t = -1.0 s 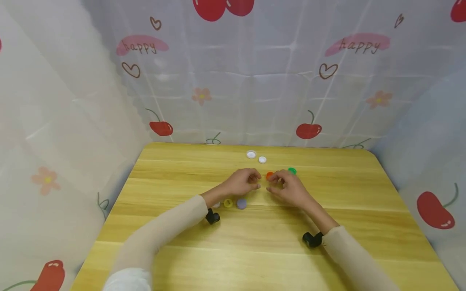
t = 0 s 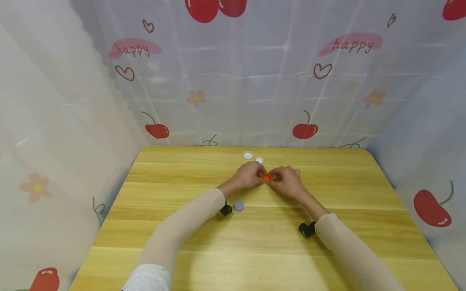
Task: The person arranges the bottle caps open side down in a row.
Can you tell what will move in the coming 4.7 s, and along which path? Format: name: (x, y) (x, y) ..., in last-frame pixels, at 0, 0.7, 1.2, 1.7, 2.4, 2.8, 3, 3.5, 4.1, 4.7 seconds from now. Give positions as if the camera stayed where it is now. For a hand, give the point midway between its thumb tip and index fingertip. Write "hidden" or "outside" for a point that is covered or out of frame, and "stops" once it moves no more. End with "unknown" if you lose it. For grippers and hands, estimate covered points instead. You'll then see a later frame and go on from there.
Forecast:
orange bottle cap: (267, 177) (263, 182) (254, 192) (256, 193) (252, 193) (250, 196) (250, 198) (255, 190) (253, 195) (252, 203)
left hand: (268, 178) (263, 183) (254, 194) (252, 193) (249, 195) (249, 197) (249, 197) (253, 195) (253, 198) (252, 205)
right hand: (270, 179) (266, 184) (257, 195) (259, 195) (259, 192) (256, 195) (255, 197) (258, 192) (257, 198) (255, 207)

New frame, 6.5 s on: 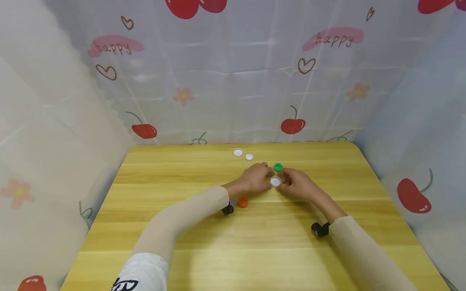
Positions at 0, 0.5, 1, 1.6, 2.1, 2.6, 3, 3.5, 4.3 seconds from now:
large white bottle cap: (275, 182) (275, 181) (266, 183) (251, 190) (250, 193) (249, 192) (243, 184) (244, 189) (252, 190)
left hand: (275, 181) (276, 182) (266, 184) (251, 191) (245, 195) (243, 193) (238, 187) (241, 190) (251, 193)
right hand: (279, 184) (279, 183) (270, 186) (256, 193) (254, 196) (253, 195) (252, 186) (250, 190) (257, 192)

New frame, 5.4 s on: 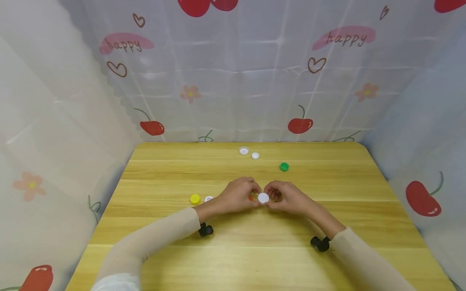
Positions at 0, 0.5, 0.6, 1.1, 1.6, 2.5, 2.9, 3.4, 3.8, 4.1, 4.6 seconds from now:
green bottle cap: (284, 167) (284, 167) (284, 167) (284, 167) (284, 167) (282, 170) (269, 186) (258, 197) (259, 197) (258, 195) (255, 196)
left hand: (263, 199) (262, 201) (262, 202) (272, 188) (284, 167) (282, 171) (268, 187) (258, 197) (255, 199) stops
right hand: (267, 201) (265, 203) (265, 203) (279, 186) (293, 170) (285, 172) (273, 188) (263, 199) stops

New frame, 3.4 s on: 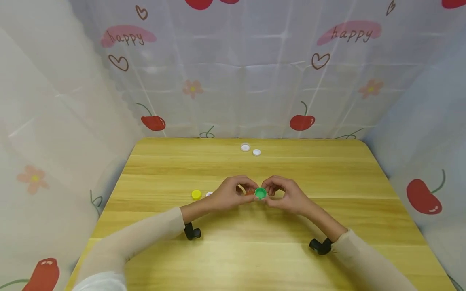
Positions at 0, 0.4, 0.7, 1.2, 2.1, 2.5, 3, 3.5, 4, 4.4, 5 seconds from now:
green bottle cap: (261, 193) (261, 194) (260, 192) (257, 193) (263, 188) (264, 191) (276, 193) stops
left hand: (260, 194) (257, 196) (256, 193) (255, 193) (259, 190) (263, 193) (276, 195) (280, 198) (279, 196) (258, 162) (255, 154)
right hand: (265, 196) (265, 196) (264, 194) (263, 193) (266, 191) (268, 194) (280, 197) (282, 198) (281, 198) (277, 178) (263, 157)

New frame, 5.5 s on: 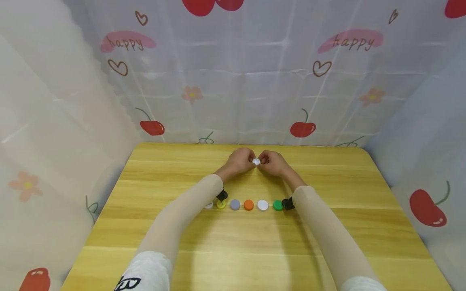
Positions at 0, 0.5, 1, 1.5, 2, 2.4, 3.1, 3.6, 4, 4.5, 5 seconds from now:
small white bottle cap with printed top: (256, 161) (256, 163) (255, 188) (256, 194) (253, 201) (250, 193) (248, 192) (254, 192) (254, 193) (280, 200) (293, 201)
left hand: (257, 163) (257, 165) (255, 190) (253, 193) (251, 201) (247, 193) (245, 193) (251, 195) (254, 196) (280, 201) (294, 202)
right hand: (260, 163) (260, 165) (260, 191) (261, 196) (259, 203) (257, 194) (253, 193) (257, 194) (258, 196) (283, 204) (295, 204)

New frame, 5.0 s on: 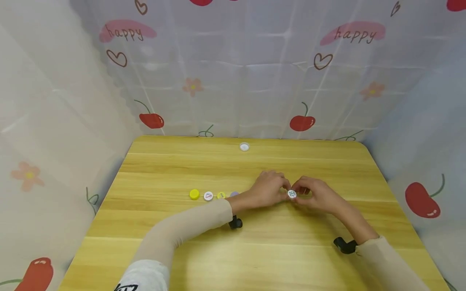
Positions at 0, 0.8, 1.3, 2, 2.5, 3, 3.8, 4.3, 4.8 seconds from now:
white bottle cap: (244, 146) (244, 146) (244, 146) (244, 146) (244, 146) (246, 148) (249, 166) (245, 184) (248, 190)
left hand: (293, 195) (291, 200) (261, 179) (238, 151) (242, 148) (245, 150) (248, 169) (244, 186) (244, 191)
right hand: (294, 197) (293, 202) (281, 183) (254, 158) (251, 149) (251, 150) (254, 168) (250, 186) (252, 192)

